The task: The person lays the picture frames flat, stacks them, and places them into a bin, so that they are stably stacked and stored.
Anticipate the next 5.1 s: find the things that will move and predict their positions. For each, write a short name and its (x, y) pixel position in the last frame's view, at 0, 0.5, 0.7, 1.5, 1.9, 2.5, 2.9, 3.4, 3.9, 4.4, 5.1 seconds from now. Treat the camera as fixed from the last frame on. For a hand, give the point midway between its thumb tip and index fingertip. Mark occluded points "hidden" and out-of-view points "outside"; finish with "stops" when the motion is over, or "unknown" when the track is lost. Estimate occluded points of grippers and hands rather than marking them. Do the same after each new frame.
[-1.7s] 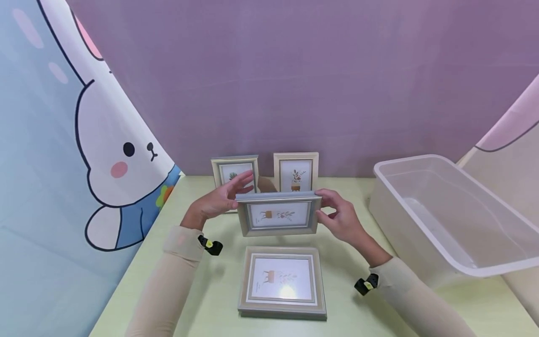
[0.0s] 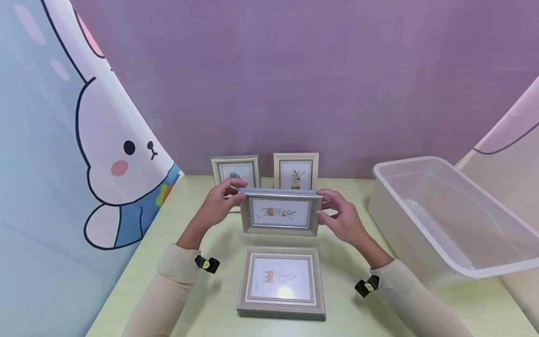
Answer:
gray picture frame with potted plant print: (280, 213) (280, 220) (279, 228) (280, 253) (279, 262) (280, 272) stops
left hand: (244, 191) (244, 194) (244, 197) (246, 220) (247, 230) (249, 239) (250, 241) (250, 243) (244, 231) (223, 204) (217, 192)
right hand: (316, 203) (317, 205) (316, 208) (312, 227) (311, 235) (311, 244) (311, 246) (311, 249) (309, 240) (294, 202) (253, 155)

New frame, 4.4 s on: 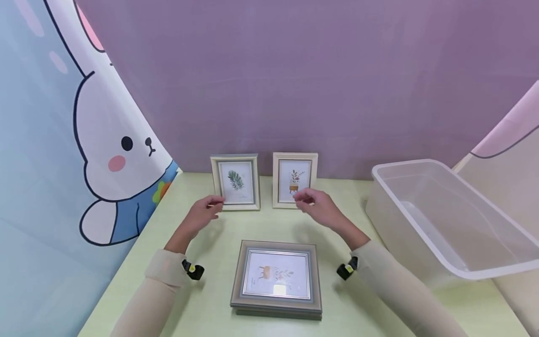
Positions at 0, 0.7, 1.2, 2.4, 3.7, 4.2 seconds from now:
cream picture frame with green leaf print: (236, 182) (236, 182) (235, 182) (235, 182) (254, 186) (262, 192)
left hand: (221, 202) (215, 190) (215, 191) (212, 188) (227, 174) (237, 174)
right hand: (293, 201) (253, 154) (243, 155) (251, 159) (288, 187) (295, 199)

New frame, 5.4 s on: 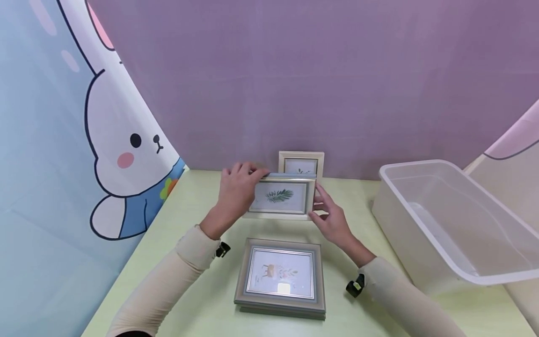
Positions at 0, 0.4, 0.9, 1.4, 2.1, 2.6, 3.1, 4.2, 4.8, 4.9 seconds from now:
cream picture frame with green leaf print: (279, 197) (278, 196) (277, 197) (278, 197) (280, 198) (280, 197) (282, 197) (281, 204) (280, 228) (280, 234)
left hand: (257, 175) (258, 174) (251, 177) (241, 172) (244, 169) (244, 170) (247, 171) (246, 175) (247, 195) (247, 200)
right hand: (311, 199) (310, 201) (309, 201) (313, 201) (314, 200) (315, 201) (317, 200) (317, 204) (319, 210) (319, 209)

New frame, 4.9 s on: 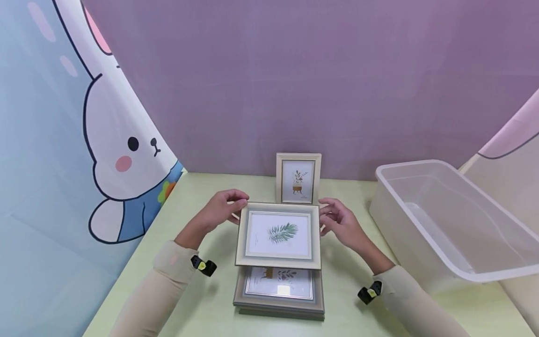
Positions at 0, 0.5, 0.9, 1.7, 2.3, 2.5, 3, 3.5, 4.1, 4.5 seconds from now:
cream picture frame with green leaf print: (279, 235) (282, 251) (281, 260) (280, 267) stops
left hand: (246, 201) (248, 221) (249, 228) (249, 233) (250, 235) (250, 235) (250, 234) (252, 218) (265, 173) (266, 172)
right hand: (317, 210) (316, 226) (316, 235) (315, 243) (315, 247) (316, 248) (314, 246) (310, 228) (304, 170) (302, 152)

